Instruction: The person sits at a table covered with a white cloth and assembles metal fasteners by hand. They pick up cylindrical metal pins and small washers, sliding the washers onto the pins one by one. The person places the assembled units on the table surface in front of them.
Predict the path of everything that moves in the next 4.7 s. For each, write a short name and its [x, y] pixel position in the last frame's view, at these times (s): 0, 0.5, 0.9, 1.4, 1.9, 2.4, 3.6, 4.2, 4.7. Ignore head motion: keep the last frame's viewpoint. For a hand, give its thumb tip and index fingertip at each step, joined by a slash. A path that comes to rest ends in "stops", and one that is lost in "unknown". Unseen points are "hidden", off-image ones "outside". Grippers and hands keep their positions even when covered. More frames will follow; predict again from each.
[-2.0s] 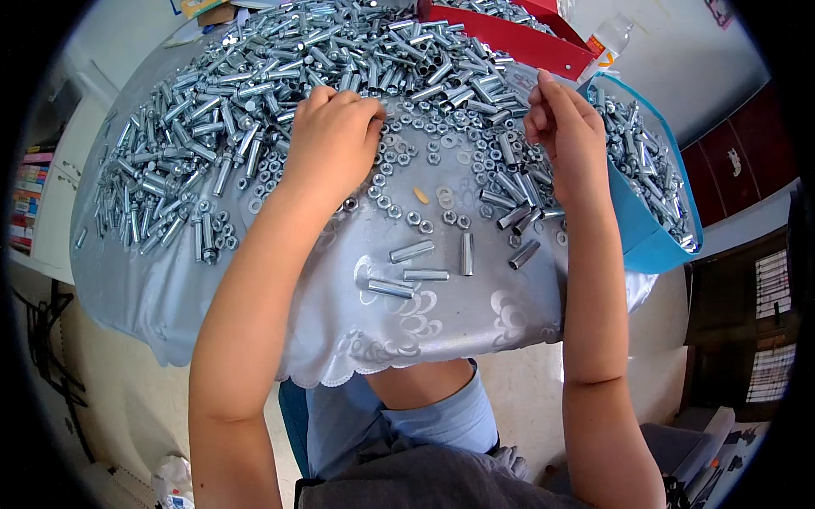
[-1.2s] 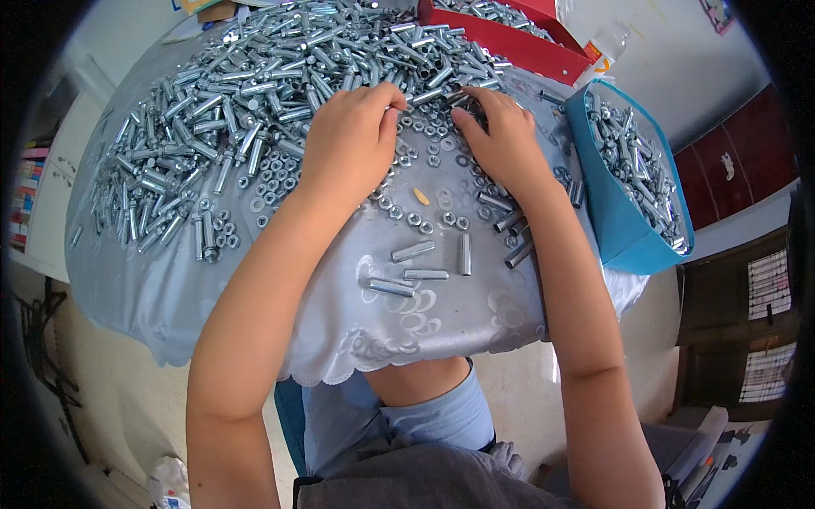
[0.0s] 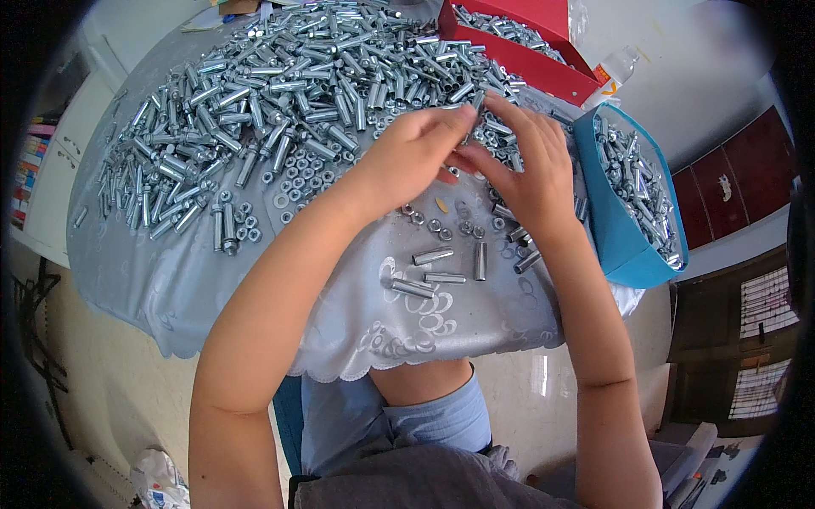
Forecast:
metal sleeve tube: [474, 107] [478, 130] [539, 115] [509, 127] [488, 155] [490, 132] [446, 112] [449, 118] [455, 121]
threaded metal bolt: hidden hidden [474, 125] [476, 119] [471, 152] [513, 137] [466, 113] [466, 118] [470, 124]
left hand: [473, 114]/[478, 135] [472, 149]/[476, 148] [463, 134]/[464, 127] [451, 109]/[451, 111] [477, 142]/[470, 143] [471, 119]/[470, 130] [439, 90]/[434, 139] [446, 96]/[442, 135] [454, 102]/[446, 138]
right hand: [475, 150]/[494, 101] [498, 143]/[498, 116] [544, 117]/[534, 115] [512, 144]/[515, 127] [485, 169]/[489, 148] [507, 143]/[509, 125] [477, 165]/[486, 158] stops

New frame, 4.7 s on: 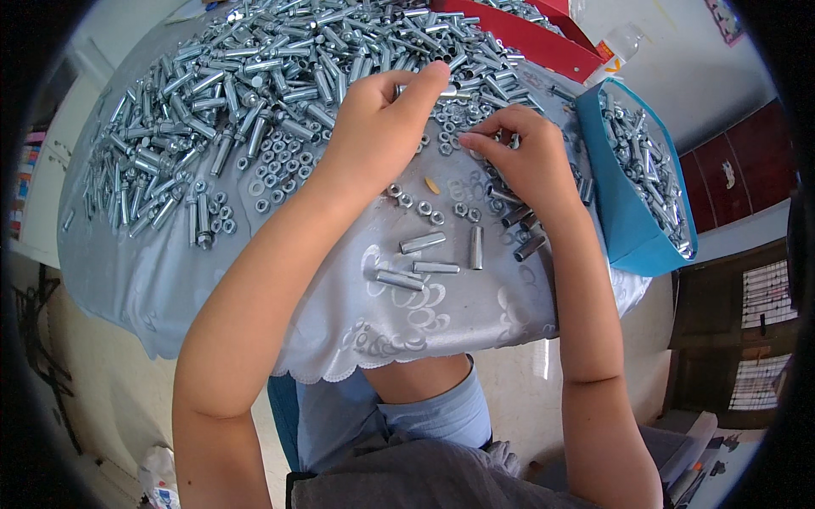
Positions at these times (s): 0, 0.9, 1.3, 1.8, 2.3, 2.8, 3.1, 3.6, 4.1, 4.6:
metal sleeve tube: [444, 92] [446, 91] [445, 91] [444, 92] [444, 89] [448, 96] [448, 96] [453, 102] [460, 111] [452, 99]
threaded metal bolt: [462, 94] [462, 93] [462, 94] [461, 93] [461, 91] [463, 97] [463, 97] [468, 103] [474, 113] [469, 99]
flat metal washer: hidden hidden hidden hidden hidden hidden hidden [481, 118] [478, 107] [472, 102]
left hand: [442, 70]/[436, 111] [443, 68]/[436, 107] [442, 69]/[435, 108] [440, 68]/[432, 105] [441, 67]/[433, 105] [444, 72]/[434, 111] [447, 73]/[433, 114] [451, 81]/[437, 116] [462, 89]/[438, 128] [449, 80]/[437, 113]
right hand: [474, 141]/[478, 130] [474, 142]/[470, 128] [473, 147]/[468, 132] [471, 144]/[464, 122] [476, 137]/[475, 112] [476, 137]/[470, 120] [472, 144]/[470, 128] [484, 115]/[486, 108] [494, 111]/[484, 99] [488, 115]/[474, 95]

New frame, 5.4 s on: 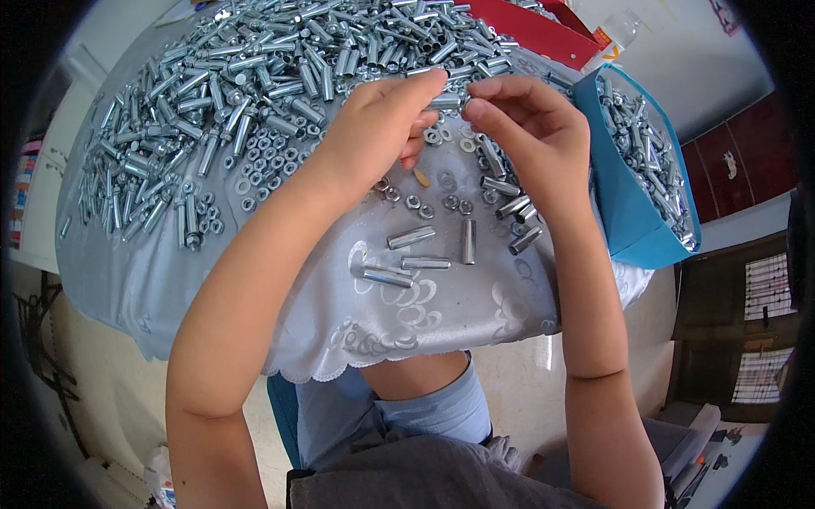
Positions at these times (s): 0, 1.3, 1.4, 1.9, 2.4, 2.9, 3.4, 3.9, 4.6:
metal sleeve tube: [444, 102] [374, 50] [375, 51] [386, 56] [433, 95] [443, 101] [438, 104] [440, 109] [447, 118]
threaded metal bolt: [465, 102] [395, 40] [396, 42] [404, 49] [456, 93] [467, 101] [463, 104] [463, 110] [468, 121]
flat metal washer: [461, 102] [391, 42] [392, 43] [403, 51] [450, 95] [460, 100] [455, 104] [457, 110] [462, 120]
small hex nut: hidden [438, 142] [438, 142] [446, 135] [462, 95] [474, 102] [468, 104] [469, 113] [471, 121]
left hand: [445, 71]/[417, 122] [370, 33]/[349, 85] [371, 32]/[350, 85] [384, 40]/[363, 90] [442, 71]/[401, 117] [449, 76]/[407, 120] [442, 82]/[404, 119] [442, 82]/[424, 133] [456, 90]/[415, 132]
right hand: [475, 108]/[474, 91] [452, 151]/[448, 125] [463, 143]/[461, 120] [456, 141]/[450, 118] [466, 107]/[463, 87] [471, 111]/[468, 107] [469, 123]/[475, 103] [463, 145]/[471, 117] [466, 143]/[475, 112]

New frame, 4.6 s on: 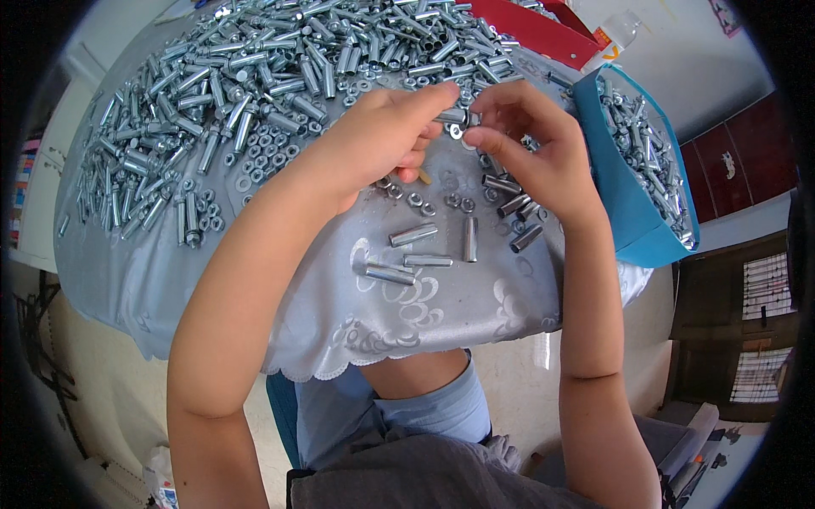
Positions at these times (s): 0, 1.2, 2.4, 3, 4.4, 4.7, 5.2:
metal sleeve tube: [451, 116] [483, 154] hidden hidden hidden hidden hidden
threaded metal bolt: [472, 118] [501, 159] hidden hidden hidden hidden hidden
flat metal washer: [466, 117] [495, 157] hidden hidden hidden hidden hidden
small hex nut: [475, 118] [504, 160] hidden hidden hidden hidden hidden
metal sleeve tube: hidden hidden hidden hidden [418, 54] [386, 41] [392, 65]
left hand: [461, 88]/[419, 129] [482, 158]/[463, 173] [364, 77]/[371, 61] [431, 117]/[427, 79] [415, 38]/[412, 51] [377, 3]/[394, 33] [372, 16]/[387, 49]
right hand: [469, 140]/[479, 110] [520, 74]/[512, 110] [466, 143]/[467, 127] [468, 141]/[472, 129] [523, 111]/[518, 89] [535, 98]/[538, 85] [518, 98]/[514, 87]

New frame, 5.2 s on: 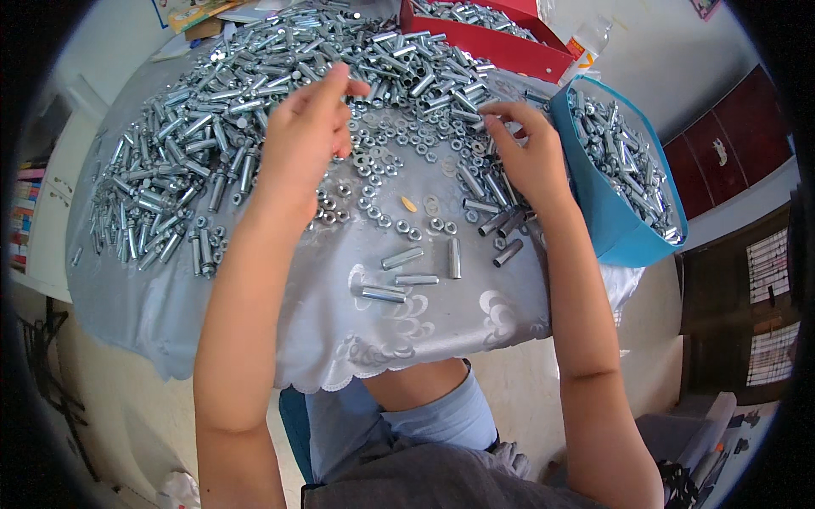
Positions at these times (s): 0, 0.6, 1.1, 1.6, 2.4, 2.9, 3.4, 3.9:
metal sleeve tube: [369, 110] [377, 128] [396, 135] [397, 146] [402, 111] [411, 131] hidden hidden
threaded metal bolt: hidden hidden hidden [434, 121] [425, 136] [419, 138] hidden hidden
left hand: [346, 69]/[364, 95] [370, 105]/[397, 113] [393, 120]/[401, 114] [408, 157]/[400, 119] [410, 118]/[405, 95] [417, 114]/[410, 150] [391, 103]/[384, 140] [404, 114]/[392, 150]
right hand: [490, 123]/[486, 113] [428, 120]/[422, 106] [430, 125]/[421, 117] [465, 98]/[459, 91] [430, 125]/[423, 132] [429, 127]/[428, 127] [456, 175]/[455, 156] [442, 154]/[446, 147]

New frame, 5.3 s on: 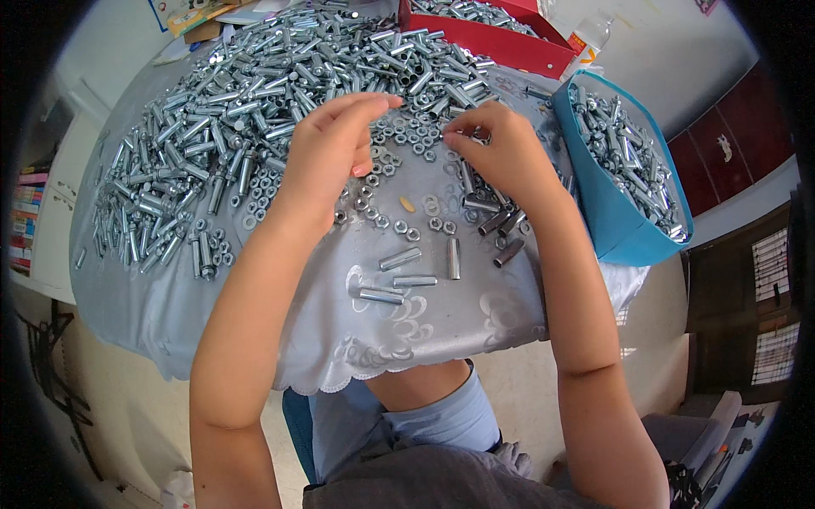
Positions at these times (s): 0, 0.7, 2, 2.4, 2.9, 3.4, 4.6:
small metal washer: hidden hidden [446, 133] [419, 121] [413, 131] [420, 130] [417, 125]
left hand: [379, 104]/[396, 113] [391, 108]/[396, 130] [402, 121]/[407, 142] [410, 128]/[412, 148] [404, 121]/[403, 152] [406, 121]/[409, 149] [406, 128]/[408, 155]
right hand: [458, 138]/[455, 131] [454, 154]/[450, 144] [449, 141]/[453, 131] [429, 121]/[420, 120] [422, 132]/[416, 127] [421, 137]/[419, 129] [431, 135]/[424, 118]

